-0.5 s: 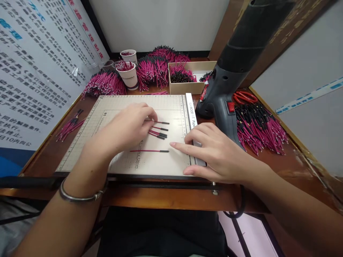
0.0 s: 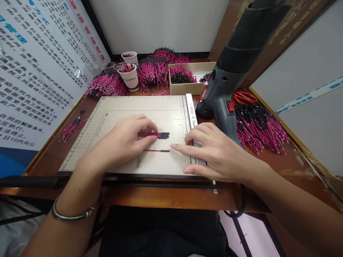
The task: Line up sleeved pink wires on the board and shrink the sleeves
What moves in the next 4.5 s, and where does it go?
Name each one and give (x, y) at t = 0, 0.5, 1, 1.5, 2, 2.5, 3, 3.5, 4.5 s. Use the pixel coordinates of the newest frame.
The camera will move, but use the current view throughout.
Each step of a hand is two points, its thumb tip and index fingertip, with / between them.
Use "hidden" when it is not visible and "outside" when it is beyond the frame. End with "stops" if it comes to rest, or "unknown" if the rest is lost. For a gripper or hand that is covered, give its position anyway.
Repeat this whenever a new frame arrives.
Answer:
pink wire with black sleeve: (151, 151) (160, 151) (160, 151) (160, 152) (160, 152) (160, 153) (160, 152) (160, 153) (151, 152)
left hand: (158, 134)/(156, 135) (156, 149)/(158, 151) (154, 148)/(154, 151) (155, 148)/(155, 152) (155, 149)/(156, 153) (155, 149)/(155, 153) (155, 149)/(154, 153) (156, 147)/(157, 149) (160, 141)/(158, 147)
right hand: (182, 172)/(171, 147) (180, 180)/(173, 153) (181, 182)/(172, 154) (181, 180)/(171, 154) (181, 182)/(172, 155) (181, 183)/(173, 155) (181, 183)/(173, 156) (181, 183)/(176, 154) (179, 173)/(173, 149)

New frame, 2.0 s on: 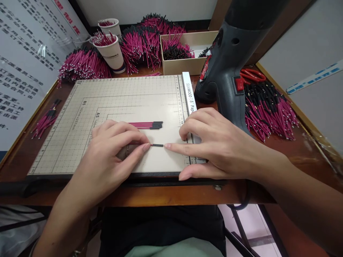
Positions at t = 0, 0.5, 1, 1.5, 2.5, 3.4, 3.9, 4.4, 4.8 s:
pink wire with black sleeve: (152, 145) (152, 146) (152, 145) (152, 146) (142, 146) stops
pink wire with black sleeve: hidden hidden hidden hidden (156, 137) (156, 137) (143, 137) stops
left hand: (146, 142)/(147, 146) (145, 143)/(146, 146) (145, 143)/(145, 147) (146, 140)/(149, 141) (151, 133)/(149, 140) (152, 133)/(151, 142) (151, 128)/(148, 135) outside/(173, 2) (183, 88)/(171, 99)
right hand: (177, 182)/(167, 148) (177, 183)/(168, 148) (177, 183)/(167, 149) (177, 182)/(171, 147) (175, 171)/(167, 140) (175, 168)/(166, 139) (176, 167)/(168, 136) (174, 166)/(168, 138) (179, 166)/(169, 135)

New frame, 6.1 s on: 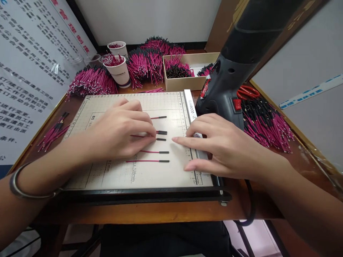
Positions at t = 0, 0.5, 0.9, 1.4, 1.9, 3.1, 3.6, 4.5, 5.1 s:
pink wire with black sleeve: (158, 139) (161, 143) (162, 145) (161, 144) (162, 144) (148, 144) stops
left hand: (155, 135)/(152, 140) (159, 142)/(154, 145) (159, 145)/(155, 146) (159, 146)/(154, 146) (160, 144)/(154, 146) (159, 141)/(155, 144) (158, 131)/(153, 135) (159, 135)/(156, 139) (159, 135)/(156, 139)
right hand: (182, 169)/(173, 142) (180, 182)/(170, 148) (181, 181)/(170, 147) (181, 181)/(170, 147) (180, 182)/(169, 148) (181, 181)/(171, 147) (181, 165)/(172, 138) (178, 167)/(169, 141) (177, 168)/(170, 141)

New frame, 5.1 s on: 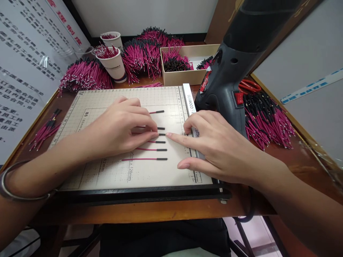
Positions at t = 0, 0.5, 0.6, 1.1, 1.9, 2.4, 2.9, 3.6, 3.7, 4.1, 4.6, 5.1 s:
pink wire with black sleeve: (160, 134) (159, 135) (159, 134) (145, 134) stops
pink wire with black sleeve: (159, 128) (159, 128) (159, 128) (158, 128) (157, 126) (158, 126) (146, 127) stops
pink wire with black sleeve: (153, 113) (153, 113) (153, 113) (153, 113) (153, 113) (153, 113) (155, 111) (156, 115) (156, 117) (157, 118) stops
left hand: (157, 132)/(154, 136) (156, 133)/(153, 137) (157, 131)/(152, 135) (155, 125)/(153, 130) (155, 125)/(153, 129) (156, 125)/(153, 129) (155, 111)/(148, 118) (155, 112)/(152, 116) (155, 114)/(151, 119) (155, 117)/(150, 120) stops
right hand: (176, 167)/(168, 138) (176, 164)/(171, 137) (176, 164)/(170, 137) (174, 150)/(170, 132) (171, 151)/(166, 132) (170, 154)/(166, 131) (174, 141)/(167, 122) (166, 144)/(169, 120) (166, 144)/(167, 119) (165, 145)/(165, 122) stops

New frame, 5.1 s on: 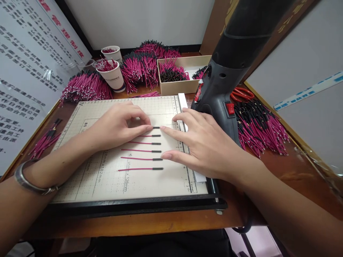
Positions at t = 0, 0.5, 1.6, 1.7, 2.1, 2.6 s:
pink wire with black sleeve: (154, 128) (154, 127) (154, 128) (153, 128) (143, 128) (143, 128)
left hand: (153, 126)/(148, 130) (152, 126)/(149, 129) (152, 126)/(150, 129) (152, 126)/(149, 129) (144, 114)/(141, 120) (142, 115)/(141, 120)
right hand: (158, 155)/(160, 131) (159, 156)/(160, 131) (163, 149)/(165, 128) (172, 130)/(176, 115) (216, 122)/(224, 99) (264, 59)/(213, 86)

